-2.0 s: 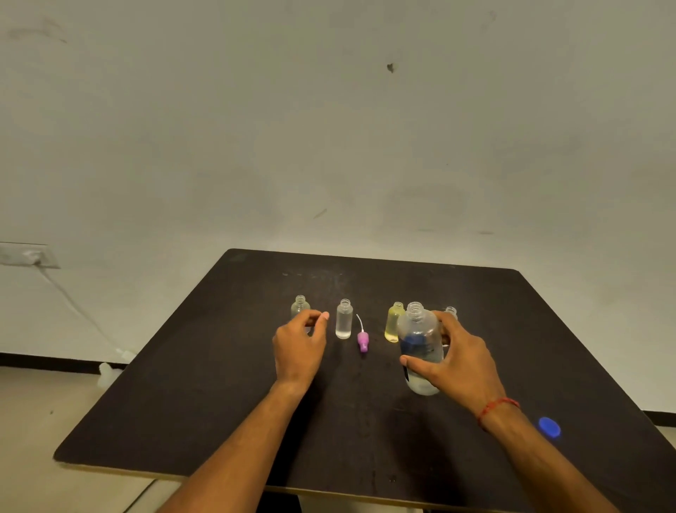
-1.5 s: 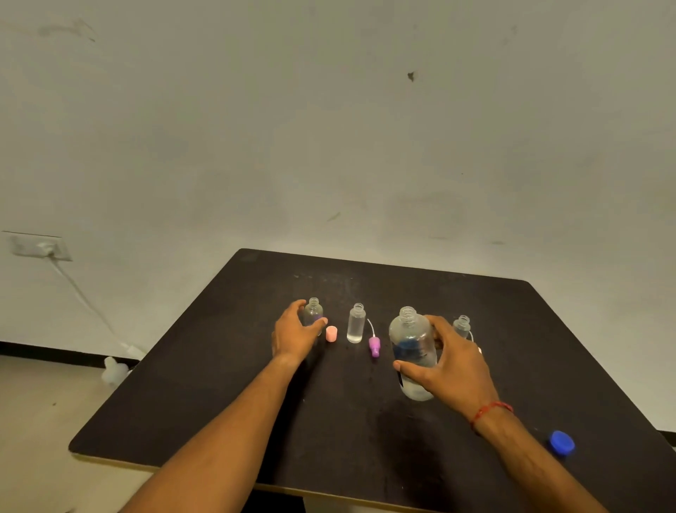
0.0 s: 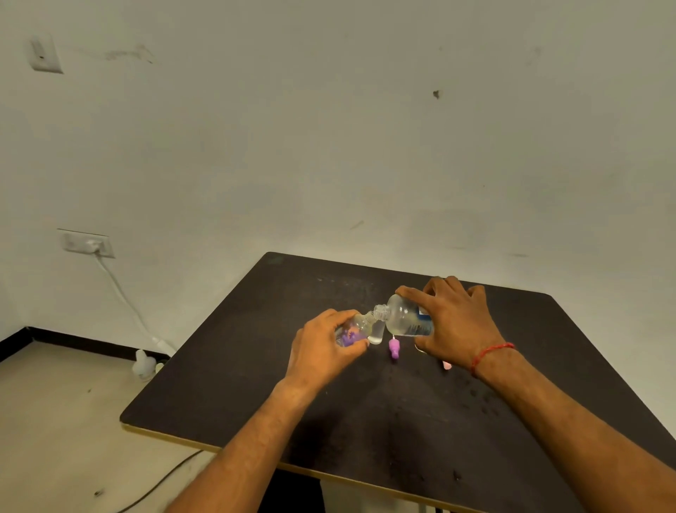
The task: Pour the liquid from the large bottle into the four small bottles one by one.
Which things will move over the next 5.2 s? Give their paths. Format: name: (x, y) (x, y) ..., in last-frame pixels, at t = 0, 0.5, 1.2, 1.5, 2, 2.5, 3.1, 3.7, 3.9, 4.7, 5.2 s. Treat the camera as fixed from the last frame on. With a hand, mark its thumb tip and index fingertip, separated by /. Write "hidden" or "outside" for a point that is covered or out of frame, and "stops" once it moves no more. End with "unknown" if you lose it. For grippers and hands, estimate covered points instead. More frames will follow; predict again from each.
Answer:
large clear plastic bottle: (410, 316) (410, 308) (413, 306) (413, 306) (413, 306) (415, 305) (414, 302) (413, 300) (414, 298) (413, 300) (421, 328)
right hand: (407, 333)/(399, 283) (416, 322)/(396, 275) (422, 319)/(398, 272) (421, 319)/(397, 273) (421, 320)/(398, 273) (426, 319)/(399, 273) (426, 321)/(400, 274) (430, 317)/(400, 273) (429, 314)/(397, 270) (429, 319)/(402, 271) (404, 339)/(419, 295)

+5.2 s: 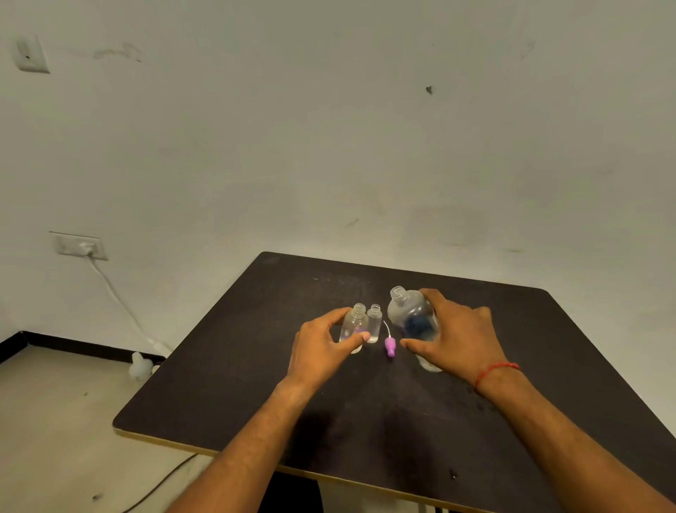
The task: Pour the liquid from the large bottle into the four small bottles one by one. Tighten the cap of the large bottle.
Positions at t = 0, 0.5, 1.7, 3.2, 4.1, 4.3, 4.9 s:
large clear plastic bottle: (416, 326) (419, 350) (439, 352) (573, 391) stops
blue bottle cap: (572, 449) (572, 449) (572, 449) (572, 449) (630, 368) (607, 356) (599, 352)
small bottle with purple label: (355, 327) (328, 315) (325, 320) stops
left hand: (368, 333)/(355, 308) (337, 319)/(328, 302) (327, 320)/(310, 303) (551, 403)/(536, 372) (582, 419)/(559, 373) (585, 418)/(562, 373) (586, 414)/(567, 375)
right hand: (399, 338)/(414, 294) (399, 358)/(427, 314) (420, 358)/(445, 321) (557, 424)/(611, 400) (623, 379)/(620, 355) (605, 365)/(595, 343) (576, 355)/(593, 345)

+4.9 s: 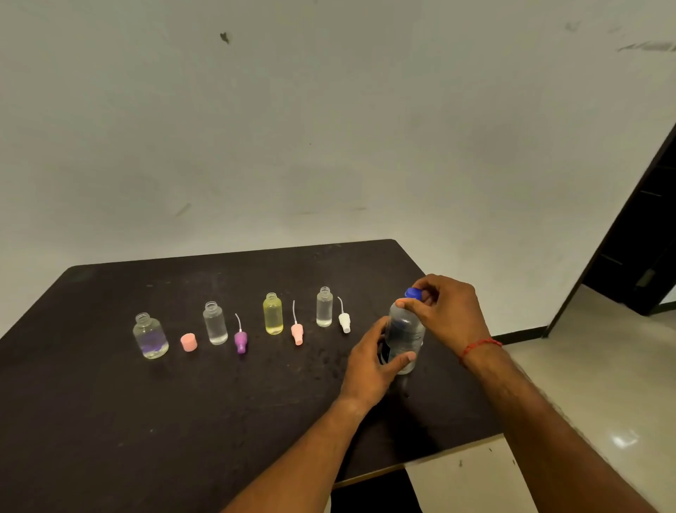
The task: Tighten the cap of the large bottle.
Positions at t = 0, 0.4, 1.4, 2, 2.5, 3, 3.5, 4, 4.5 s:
right hand: (398, 301)/(411, 288) (404, 302)/(409, 287) (411, 307)/(409, 286) (410, 302)/(408, 286) (409, 306)/(407, 277) (403, 304)/(412, 272) (402, 304)/(411, 276) (395, 303)/(415, 288) (399, 300)/(416, 293)

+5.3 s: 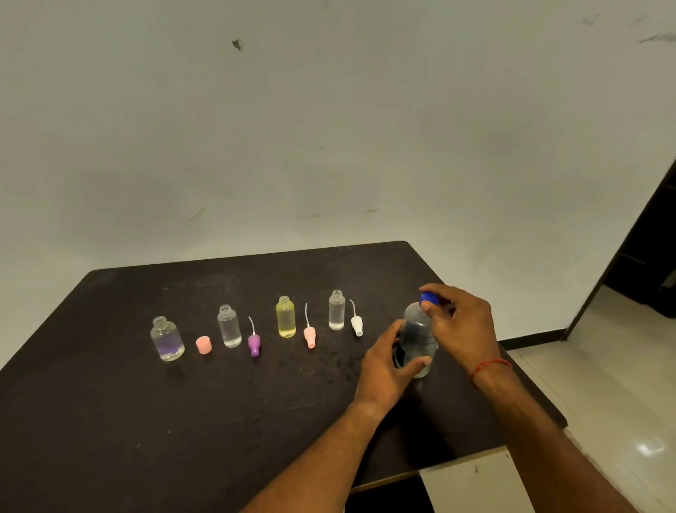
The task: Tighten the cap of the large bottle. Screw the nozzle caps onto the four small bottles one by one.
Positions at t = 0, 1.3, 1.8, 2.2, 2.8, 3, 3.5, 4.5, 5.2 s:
white spray nozzle cap: (357, 325) (357, 325) (362, 297) (372, 261) (353, 283) (348, 288) (340, 289) stops
left hand: (431, 356)/(410, 321) (345, 310)/(325, 297) (345, 309)/(342, 301) (344, 298)/(338, 289) (354, 307)/(348, 291) (354, 311)/(348, 294) (352, 317)/(344, 298) stops
right hand: (421, 305)/(424, 284) (350, 330)/(357, 320) (361, 300)/(364, 291) (373, 265)/(369, 252) (354, 296)/(345, 280) (348, 303)/(340, 283) (332, 299)/(336, 274) (337, 299)/(338, 260) (332, 301)/(337, 275)

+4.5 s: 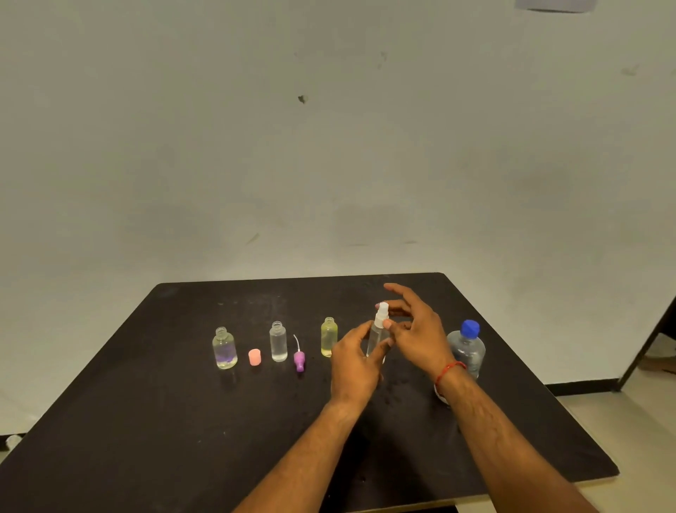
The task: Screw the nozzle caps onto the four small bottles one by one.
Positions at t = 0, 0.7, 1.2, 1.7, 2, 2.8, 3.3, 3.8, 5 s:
left hand: (391, 337)/(383, 321) (391, 339)/(385, 321) (394, 341)/(386, 321) (394, 343)/(387, 322) (396, 342)/(389, 325) (395, 345)/(395, 338) (394, 334)/(391, 325) (372, 337)/(360, 321) (336, 339)/(332, 330)
right hand: (382, 322)/(384, 286) (377, 324)/(382, 300) (378, 323)/(383, 312) (377, 325)/(384, 313) (384, 328)/(378, 310) (380, 328)/(386, 316) (386, 317)/(388, 305) (383, 321)/(386, 309) (345, 352)/(347, 349)

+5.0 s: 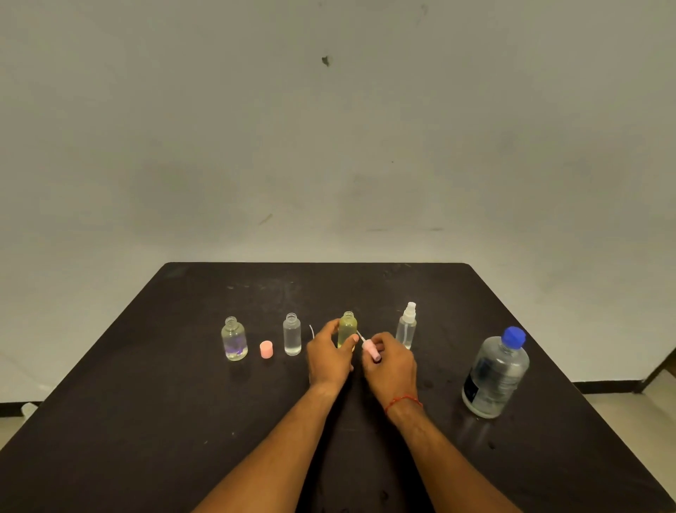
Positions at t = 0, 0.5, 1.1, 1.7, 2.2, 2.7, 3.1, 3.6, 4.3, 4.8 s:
small yellow bottle: (348, 329) (349, 328) (369, 340) (371, 342) stops
pink spray nozzle cap: (371, 349) (405, 301) (385, 314) stops
left hand: (355, 335)/(350, 325) (360, 334)/(349, 316) (381, 345)/(369, 324) (384, 346)/(375, 322) (387, 347)/(378, 323) (388, 345)/(382, 335) (387, 343)/(382, 328) (386, 343)/(379, 329) (387, 351)/(382, 342) (384, 346)/(382, 343)
right hand: (364, 349)/(367, 347) (401, 303)/(401, 290) (384, 318)/(377, 303) (367, 317)/(376, 307) (368, 322)/(380, 294) (363, 323)/(385, 292) (370, 322)/(383, 290) (376, 324)/(383, 292) (369, 329)/(385, 297) (372, 325)/(393, 301)

